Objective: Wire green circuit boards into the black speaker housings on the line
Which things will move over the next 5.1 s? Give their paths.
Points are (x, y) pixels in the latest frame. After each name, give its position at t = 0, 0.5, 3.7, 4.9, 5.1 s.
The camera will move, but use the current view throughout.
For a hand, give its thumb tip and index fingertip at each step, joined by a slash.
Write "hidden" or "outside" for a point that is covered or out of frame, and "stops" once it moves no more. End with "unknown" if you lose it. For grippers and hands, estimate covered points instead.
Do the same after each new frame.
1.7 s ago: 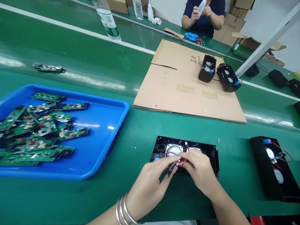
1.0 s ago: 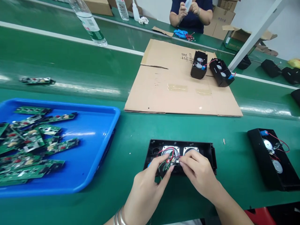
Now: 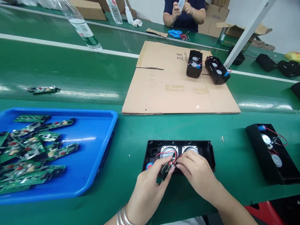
black speaker housing: (179, 157) (182, 159) (252, 152) stops
green circuit board: (166, 169) (175, 167) hidden hidden hidden
green circuit board: (43, 90) (43, 90) (68, 87) (98, 193) (93, 198)
left hand: (172, 167)/(173, 159) (181, 177)/(181, 159) (103, 101)/(100, 101) (138, 179)/(145, 170) (140, 181)/(144, 172)
right hand: (180, 164)/(178, 164) (196, 173)/(197, 149) (181, 161)/(182, 157) (149, 172)/(139, 175) (148, 173)/(137, 177)

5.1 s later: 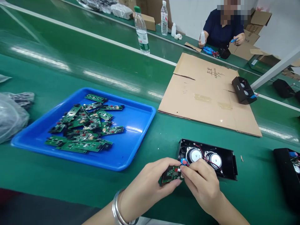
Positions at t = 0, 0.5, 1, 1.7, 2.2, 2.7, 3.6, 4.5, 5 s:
green circuit board: (171, 175) (173, 173) (172, 177) (157, 175) (163, 179) (170, 191) (179, 166) (178, 168) (176, 170)
left hand: (178, 175)/(183, 168) (178, 172)/(178, 179) (180, 173)/(181, 179) (179, 176)/(170, 177) (187, 182)/(179, 180) (190, 193)/(185, 187) (193, 163)/(195, 166) (197, 166)/(198, 171) (199, 168)/(199, 171)
right hand: (186, 170)/(179, 170) (185, 167)/(184, 180) (188, 169)/(188, 183) (204, 163)/(200, 163) (214, 164)/(211, 166) (209, 161)/(205, 164) (205, 164)/(200, 166) (204, 163)/(202, 172) (200, 165)/(197, 161)

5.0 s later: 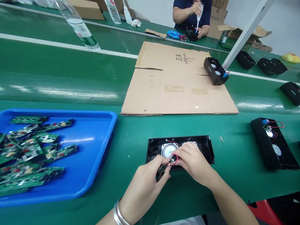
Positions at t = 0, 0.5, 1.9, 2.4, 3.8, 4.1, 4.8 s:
black speaker housing: (180, 152) (180, 152) (180, 152) (180, 152) hidden hidden (263, 144)
green circuit board: (165, 167) (167, 166) (170, 162) (174, 164) (282, 139) (282, 139) hidden
black speaker housing: (192, 34) (192, 34) (192, 34) (192, 34) (183, 70) (183, 71) (178, 120)
left hand: (168, 164)/(171, 167) (164, 167)/(170, 166) (169, 164)/(175, 157) (171, 169)/(183, 165) (178, 84)/(175, 77) (176, 82)/(173, 77) (161, 131)/(153, 125)
right hand: (172, 161)/(171, 157) (177, 147)/(175, 145) (178, 158)/(176, 162) (174, 161)/(174, 154) unknown

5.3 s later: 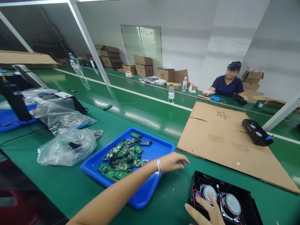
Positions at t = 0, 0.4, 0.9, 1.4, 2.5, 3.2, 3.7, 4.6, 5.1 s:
black speaker housing: (228, 190) (225, 202) (225, 202) (225, 202) (225, 202) (225, 202) (214, 202) (219, 200) (219, 200)
green circuit board: hidden hidden (167, 174) (184, 194) (189, 201) (195, 200) (184, 223) (205, 197) (205, 198)
green circuit board: (144, 143) (143, 145) (159, 162) stops
left hand: (180, 168)/(188, 164) (147, 146)/(147, 143) (171, 173)/(170, 166) (189, 194)/(190, 185) (193, 207)/(194, 193) (193, 209)/(195, 201) (186, 218)/(188, 203) (207, 204)/(206, 191) (208, 204)/(210, 190)

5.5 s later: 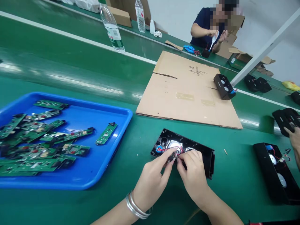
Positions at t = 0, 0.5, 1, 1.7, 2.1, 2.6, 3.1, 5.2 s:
black speaker housing: (184, 153) (184, 153) (184, 153) (184, 153) (184, 153) (184, 153) (180, 155) (274, 167)
green circuit board: (170, 159) (171, 160) (168, 153) (174, 158) (172, 162) (172, 162) (166, 156) (272, 152)
black speaker housing: (206, 52) (206, 52) (206, 52) (206, 52) (206, 52) (206, 52) (206, 52) (199, 77)
left hand: (171, 160)/(177, 148) (168, 159)/(179, 154) (167, 157)/(167, 153) (173, 160)/(173, 157) (172, 160)/(176, 158) (173, 162)/(177, 160) (172, 161)/(170, 152) (200, 85)/(201, 79)
right hand: (180, 157)/(177, 162) (179, 155)/(173, 155) (190, 150)/(187, 145) (184, 154)/(180, 157) (183, 156)/(181, 156) (182, 160)/(181, 148) (187, 173)/(199, 139) unknown

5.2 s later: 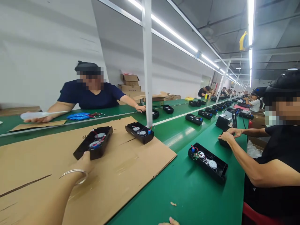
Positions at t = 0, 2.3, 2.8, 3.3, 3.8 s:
black speaker housing: (95, 142) outside outside hidden hidden

